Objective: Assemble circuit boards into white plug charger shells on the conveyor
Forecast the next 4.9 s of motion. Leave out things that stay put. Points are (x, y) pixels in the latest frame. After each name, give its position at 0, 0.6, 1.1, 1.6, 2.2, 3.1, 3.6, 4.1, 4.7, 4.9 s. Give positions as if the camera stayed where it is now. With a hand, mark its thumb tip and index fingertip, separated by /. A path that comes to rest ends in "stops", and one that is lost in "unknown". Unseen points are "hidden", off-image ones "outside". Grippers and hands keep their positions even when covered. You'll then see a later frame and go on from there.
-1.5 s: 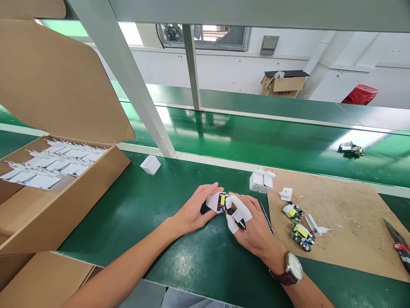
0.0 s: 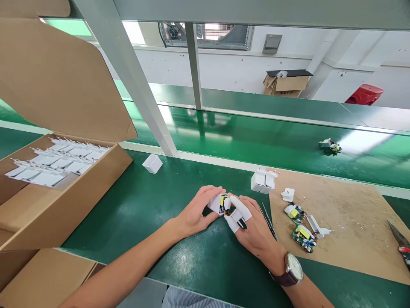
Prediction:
white charger shell: (216, 204) (221, 205) (223, 205) (221, 204) (221, 204) (223, 205) (222, 204) (224, 203) (225, 208) (226, 208)
circuit board with plug cap: (226, 204) (224, 206) (224, 202) (226, 200) (219, 202) (220, 202) (219, 201) (232, 188) (228, 194) (227, 195)
left hand: (220, 212)/(222, 189) (219, 209)/(226, 194) (217, 209)/(214, 181) (224, 220)/(212, 181) (213, 196)/(212, 179) (213, 196)/(212, 180) (213, 196)/(213, 180) (227, 232)/(217, 183) (229, 223)/(225, 195) (229, 223)/(225, 196)
right hand: (235, 214)/(229, 197) (233, 214)/(226, 204) (232, 215)/(223, 204) (233, 212)/(223, 201) (230, 214)/(221, 204) (227, 215)/(224, 202) (227, 216)/(221, 205) (231, 204)/(226, 196) (231, 203)/(218, 205) (231, 203)/(217, 206)

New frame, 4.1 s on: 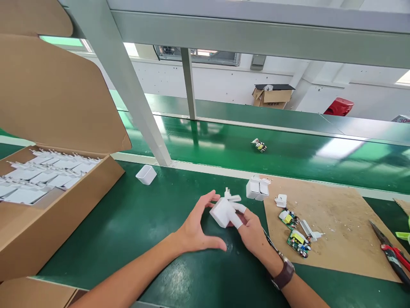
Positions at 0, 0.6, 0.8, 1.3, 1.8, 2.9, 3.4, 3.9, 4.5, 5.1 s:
white charger shell: (222, 213) (224, 218) (224, 218) (224, 212) (224, 216) (241, 183) (244, 186) stops
circuit board with plug cap: (229, 197) (226, 203) (225, 205) (222, 210) (225, 215) hidden hidden hidden hidden hidden
circuit board with plug cap: (259, 145) (259, 145) (259, 145) (259, 145) (259, 145) (259, 145) (259, 145) (222, 131) (225, 156) (237, 227)
left hand: (226, 243)/(214, 192) (228, 233)/(223, 205) (228, 233)/(223, 205) (221, 223)/(217, 204) (223, 225)/(226, 205) (245, 189)/(248, 184) (221, 148)/(214, 142) (212, 141)/(206, 132) (217, 163)/(210, 151) (222, 201)/(230, 197)
right hand: (228, 213)/(223, 205) (229, 212)/(216, 215) (229, 212)/(215, 216) (228, 220)/(227, 207) (223, 229)/(225, 196) (215, 237)/(214, 229) (213, 242)/(218, 242) (220, 238)/(226, 246) (222, 237)/(227, 246) (220, 252)/(225, 261)

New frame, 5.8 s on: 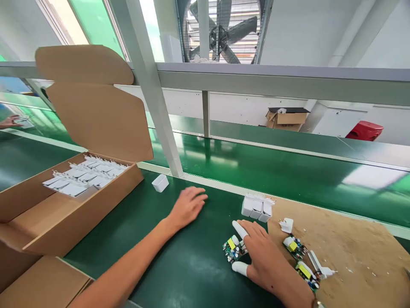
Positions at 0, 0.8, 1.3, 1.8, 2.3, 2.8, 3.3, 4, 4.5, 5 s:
white charger shell: (160, 183) (199, 200) (210, 214) (211, 216) (211, 219) (212, 218) (211, 221) (218, 222) stops
circuit board with plug cap: (234, 248) (234, 248) (234, 248) (234, 248) (234, 248) (239, 241) (242, 240) (234, 224) (231, 227) (231, 228)
metal tweezers: (267, 249) (273, 238) (271, 234) (270, 243) (266, 228) stops
left hand: (203, 201)/(207, 198) (206, 201)/(209, 189) (218, 228)/(220, 202) (216, 229)/(221, 205) (215, 233)/(219, 200) (222, 246)/(228, 212) (220, 245)/(222, 200) (215, 230)/(223, 206) stops
right hand: (239, 259)/(231, 230) (288, 269)/(277, 263) (244, 259)/(233, 226) (287, 270)/(277, 256) (251, 258)/(240, 225) (248, 255)/(239, 223) (252, 250)/(239, 224) (241, 240)/(241, 216) (238, 241)/(237, 216) (238, 242)/(235, 218)

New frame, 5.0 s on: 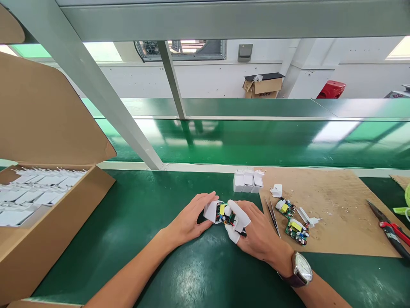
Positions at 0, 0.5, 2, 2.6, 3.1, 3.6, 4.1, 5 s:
white charger shell: (212, 211) (213, 211) (212, 211) (213, 211) (213, 211) (213, 211) (220, 218) (214, 216)
left hand: (211, 219)/(215, 195) (212, 219)/(216, 194) (213, 218)/(216, 193) (213, 219)/(216, 194) (214, 219)/(217, 193) (215, 220)/(217, 194) (220, 228)/(225, 203) (224, 244)/(204, 194)
right hand: (234, 224)/(227, 203) (235, 223)/(227, 202) (234, 223)/(227, 202) (234, 223)/(226, 202) (236, 224)/(226, 203) (233, 224)/(227, 202) (234, 221)/(227, 205) (227, 222)/(214, 212)

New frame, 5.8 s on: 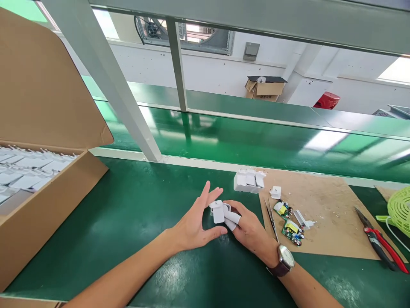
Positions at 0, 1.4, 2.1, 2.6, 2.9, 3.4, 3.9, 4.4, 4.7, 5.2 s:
white charger shell: (221, 213) (221, 211) (222, 209) (225, 208) (223, 208) (220, 211) (224, 222) stops
circuit board with plug cap: (218, 211) (217, 210) (218, 209) (218, 208) (217, 210) (227, 198) hidden hidden hidden hidden
left hand: (224, 231)/(207, 183) (220, 221)/(211, 184) (218, 224)/(210, 186) (217, 223)/(210, 184) (217, 224)/(210, 186) (224, 242)/(212, 190) (228, 241)/(223, 208) (225, 239)/(220, 204) (224, 238)/(219, 203) (223, 235)/(219, 200)
right hand: (230, 219)/(219, 210) (228, 217)/(220, 206) (229, 218)/(225, 203) (228, 217)/(227, 204) (229, 216)/(222, 205) (230, 214)/(227, 202) (229, 216)/(218, 213) stops

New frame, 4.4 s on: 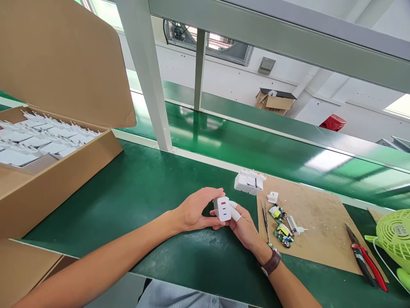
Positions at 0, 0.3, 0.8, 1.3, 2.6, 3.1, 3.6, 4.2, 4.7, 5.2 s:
white charger shell: (223, 209) (223, 208) (223, 209) (224, 209) (224, 209) (223, 207) (216, 203) (222, 207) stops
circuit board with plug cap: hidden hidden hidden hidden hidden hidden (216, 197) (222, 204) stops
left hand: (222, 225)/(224, 192) (221, 225)/(223, 191) (221, 222)/(223, 189) (222, 222)/(225, 189) (223, 223)/(226, 191) (223, 220)/(227, 188) (217, 217)/(219, 180) (221, 216)/(225, 206) (226, 219)/(227, 208) (219, 220)/(228, 211)
right hand: (226, 206)/(216, 203) (226, 206)/(216, 202) (226, 206)/(217, 201) (228, 206)/(219, 201) (229, 207)/(219, 200) (230, 205)/(222, 197) (222, 217)/(230, 194) (218, 218)/(229, 190) (218, 218)/(233, 189) (217, 218)/(229, 188)

